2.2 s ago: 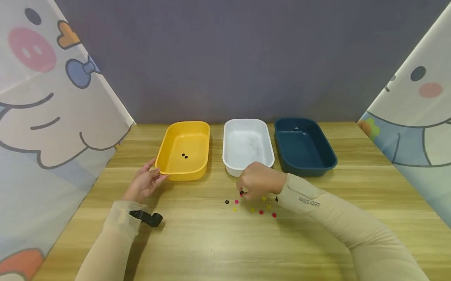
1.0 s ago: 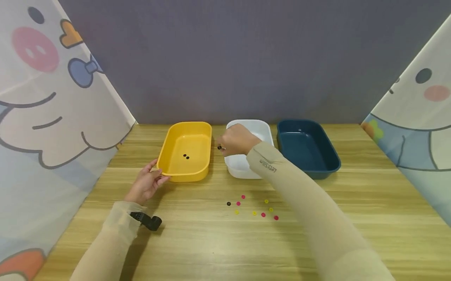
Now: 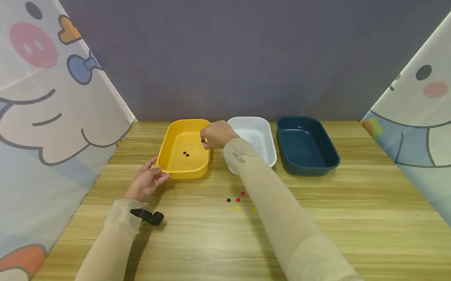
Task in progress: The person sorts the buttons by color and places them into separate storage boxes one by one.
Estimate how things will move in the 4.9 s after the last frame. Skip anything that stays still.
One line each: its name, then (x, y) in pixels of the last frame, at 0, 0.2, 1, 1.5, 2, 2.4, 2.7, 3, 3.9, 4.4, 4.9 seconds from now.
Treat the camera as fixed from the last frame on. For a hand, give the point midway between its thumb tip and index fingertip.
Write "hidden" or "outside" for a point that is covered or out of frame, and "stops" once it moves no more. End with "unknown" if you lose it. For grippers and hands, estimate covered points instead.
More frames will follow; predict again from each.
small black button: (203, 140) (200, 141) (187, 139) (186, 138) (189, 148) (192, 155) stops
right hand: (202, 142) (199, 142) (185, 140) (185, 140) (186, 142) (191, 142) (200, 141) (209, 149) (239, 182) (241, 199) (232, 203)

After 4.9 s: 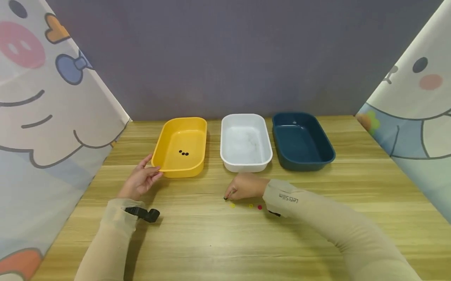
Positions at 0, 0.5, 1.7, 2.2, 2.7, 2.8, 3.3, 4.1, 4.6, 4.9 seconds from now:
small black button: (225, 198) (226, 198) (228, 199) (228, 199) (225, 195) (225, 192) (228, 174) (229, 170) (225, 168) (223, 165)
right hand: (228, 202) (225, 200) (231, 203) (233, 201) (231, 198) (231, 194) (232, 176) (231, 172) (226, 168) (224, 166)

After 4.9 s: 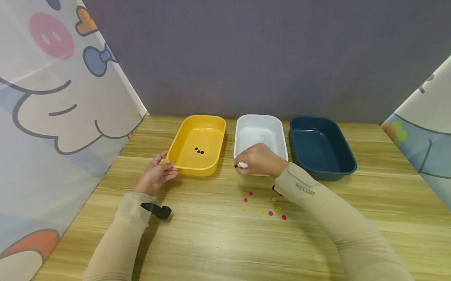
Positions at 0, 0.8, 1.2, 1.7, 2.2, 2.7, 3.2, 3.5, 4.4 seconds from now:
small black button: (236, 166) (228, 153) (222, 151) (213, 150) (208, 152) (208, 148) (206, 139) (206, 135) (197, 134)
right hand: (238, 168) (229, 155) (222, 153) (212, 152) (207, 153) (206, 150) (204, 141) (203, 136) (196, 134)

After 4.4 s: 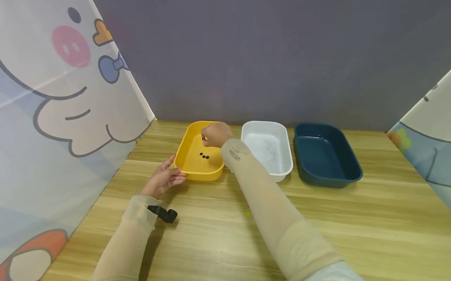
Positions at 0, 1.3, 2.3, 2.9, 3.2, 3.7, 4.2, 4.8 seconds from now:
small black button: (204, 139) (212, 153) stops
right hand: (202, 139) (216, 166) (280, 193) (294, 200) (291, 210) (293, 222) (288, 220) (286, 218)

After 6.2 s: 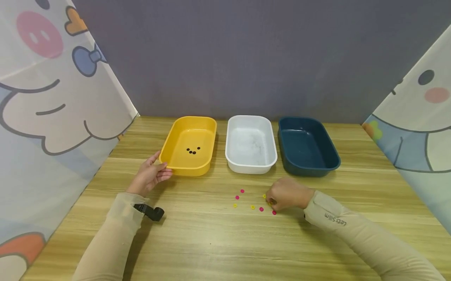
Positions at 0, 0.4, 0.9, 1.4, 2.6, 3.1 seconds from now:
small yellow button: (269, 204) (267, 197) (268, 182) (271, 161) (259, 122) (249, 118)
right hand: (278, 207) (276, 199) (272, 185) (273, 161) (261, 123) (251, 120)

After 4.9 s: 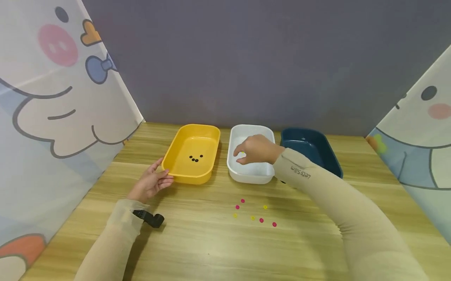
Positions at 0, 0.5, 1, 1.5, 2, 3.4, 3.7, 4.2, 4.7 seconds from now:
small yellow button: (235, 215) (235, 215) (235, 215) (235, 215) (234, 215) (237, 203) (238, 192) (234, 178) (236, 170)
right hand: (237, 160) (235, 188) (235, 209) (235, 219) (235, 221) (241, 207) (242, 196) (238, 181) (239, 172)

